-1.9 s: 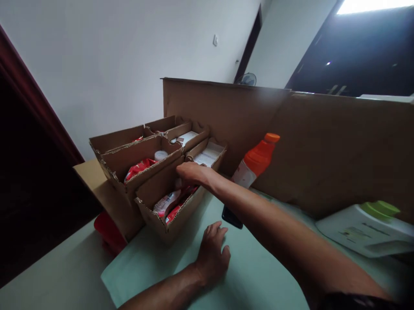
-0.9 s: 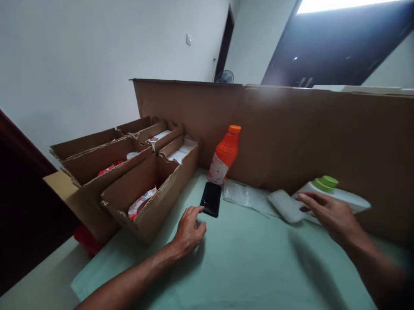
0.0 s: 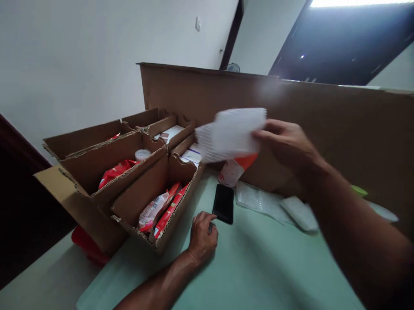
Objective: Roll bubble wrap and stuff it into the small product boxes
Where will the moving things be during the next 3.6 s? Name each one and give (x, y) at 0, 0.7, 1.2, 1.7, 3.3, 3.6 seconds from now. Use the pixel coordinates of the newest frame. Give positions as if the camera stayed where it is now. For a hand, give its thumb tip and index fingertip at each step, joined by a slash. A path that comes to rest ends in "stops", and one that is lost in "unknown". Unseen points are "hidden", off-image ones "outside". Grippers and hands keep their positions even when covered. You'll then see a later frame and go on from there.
bubble wrap piece: (232, 134) hidden hidden hidden hidden (290, 214)
bubble wrap piece: (143, 156) (143, 156) (143, 156) (143, 156) hidden (283, 175)
right hand: (246, 136)/(242, 139) (165, 135)/(162, 136) (158, 143)/(158, 145) unknown

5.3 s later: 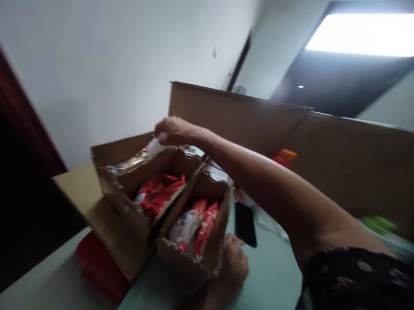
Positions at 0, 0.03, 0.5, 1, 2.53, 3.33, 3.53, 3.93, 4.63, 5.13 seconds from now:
small open cardboard box with red snack packets: (193, 228) (193, 228) (193, 228) (193, 228) (193, 228) (193, 228) (193, 228) (193, 228) (200, 236) outside
bubble wrap piece: (155, 146) (156, 142) (310, 200) hidden hidden (324, 231) stops
bubble wrap piece: hidden hidden hidden hidden (179, 126) (277, 210) (278, 209) (281, 208) stops
right hand: (165, 142)/(160, 141) (170, 139)/(164, 137) (341, 213)/(338, 203) unknown

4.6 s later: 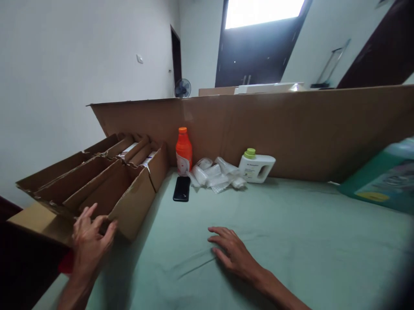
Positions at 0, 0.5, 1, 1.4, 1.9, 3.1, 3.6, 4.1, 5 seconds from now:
small open cardboard box with red snack packets: (116, 200) (128, 245) (222, 229) (231, 205) (233, 205) (230, 205) (230, 205) (230, 205) (240, 218)
bubble wrap piece: (228, 168) (228, 168) (228, 168) (228, 168) (226, 168) (318, 297) outside (335, 309) (240, 280)
left hand: (113, 217)/(109, 219) (92, 290)/(60, 265) (192, 259)/(181, 236) (207, 224)/(195, 206) (204, 228)/(197, 215) outside/(257, 270) (252, 295)/(249, 290) outside/(278, 298) (208, 233)/(205, 221)
right hand: (216, 249)/(207, 241) (202, 275)/(195, 235) (250, 257)/(243, 239) (270, 233)/(257, 219) (234, 169)/(229, 165) (345, 302)/(303, 300) (380, 309)/outside (361, 274)/(350, 272) (261, 237)/(257, 231)

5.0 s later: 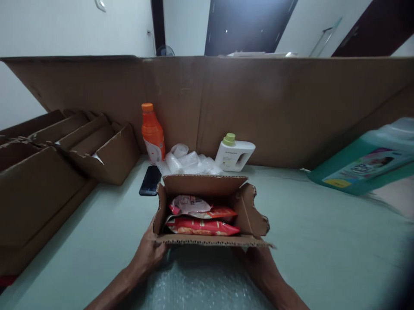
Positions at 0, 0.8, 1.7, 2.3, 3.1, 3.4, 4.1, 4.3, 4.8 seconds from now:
small open cardboard box with red snack packets: (208, 215) (202, 185) (202, 185) (202, 185) (205, 187) (207, 199) (207, 207) (209, 190) (196, 181)
bubble wrap piece: (201, 284) (207, 301) (225, 297) (195, 287) (197, 289) stops
left hand: (172, 232)/(172, 216) outside (163, 281)/(167, 257) (171, 278)/(168, 241) (176, 209)/(169, 182) (178, 222)/(174, 200) (171, 238)/(168, 216) (177, 203)/(175, 185) (168, 210)/(164, 186)
right hand: (230, 234)/(227, 225) outside/(217, 290) (282, 282)/(284, 248) (218, 297)/(211, 276) (227, 215)/(231, 199) (225, 223)/(228, 218) (226, 232)/(227, 227) (221, 229)/(225, 215) (221, 223)/(221, 204)

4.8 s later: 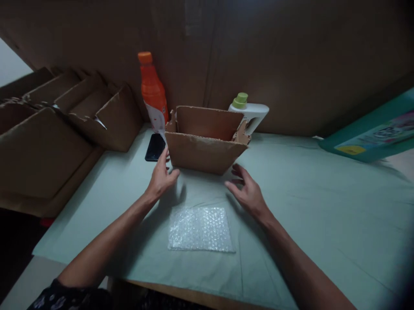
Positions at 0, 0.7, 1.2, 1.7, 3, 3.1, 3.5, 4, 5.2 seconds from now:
bubble wrap piece: (201, 229) (192, 225) (211, 239) (200, 242) (197, 222) (197, 226) (199, 224) (198, 228) (206, 264)
left hand: (175, 171)/(170, 149) (169, 224)/(167, 239) (181, 189)/(186, 187) (163, 267)/(187, 250) (183, 255)/(182, 233) (183, 270)/(185, 247) (183, 253)/(186, 237) (186, 255)/(190, 235) (201, 264)/(197, 219)
right hand: (226, 181)/(227, 166) (201, 222)/(200, 229) (220, 298)/(216, 278) (231, 298)/(218, 284) (205, 277)/(196, 268) (204, 272)/(194, 268) (206, 269)/(200, 259) (208, 267)/(200, 254) (212, 263)/(214, 261)

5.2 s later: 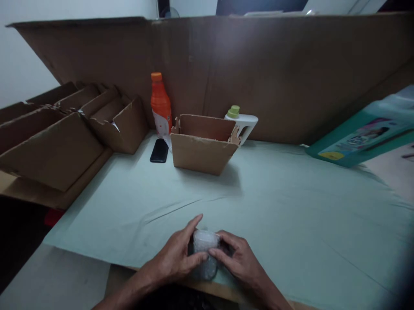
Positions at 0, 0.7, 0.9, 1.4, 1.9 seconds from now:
small open cardboard box with red snack packets: (203, 145) (206, 168) (206, 175) (204, 180) (202, 178)
bubble wrap piece: (206, 250) (301, 170) (234, 160) (214, 173) (217, 172)
left hand: (201, 247)/(197, 210) (190, 176)/(197, 180) (189, 189)/(199, 190) (189, 194)/(199, 196) (165, 203)/(154, 184)
right hand: (211, 247)/(212, 247) (302, 178)/(322, 163) (246, 159)/(248, 156) (218, 173)/(221, 177) (256, 200)/(252, 182)

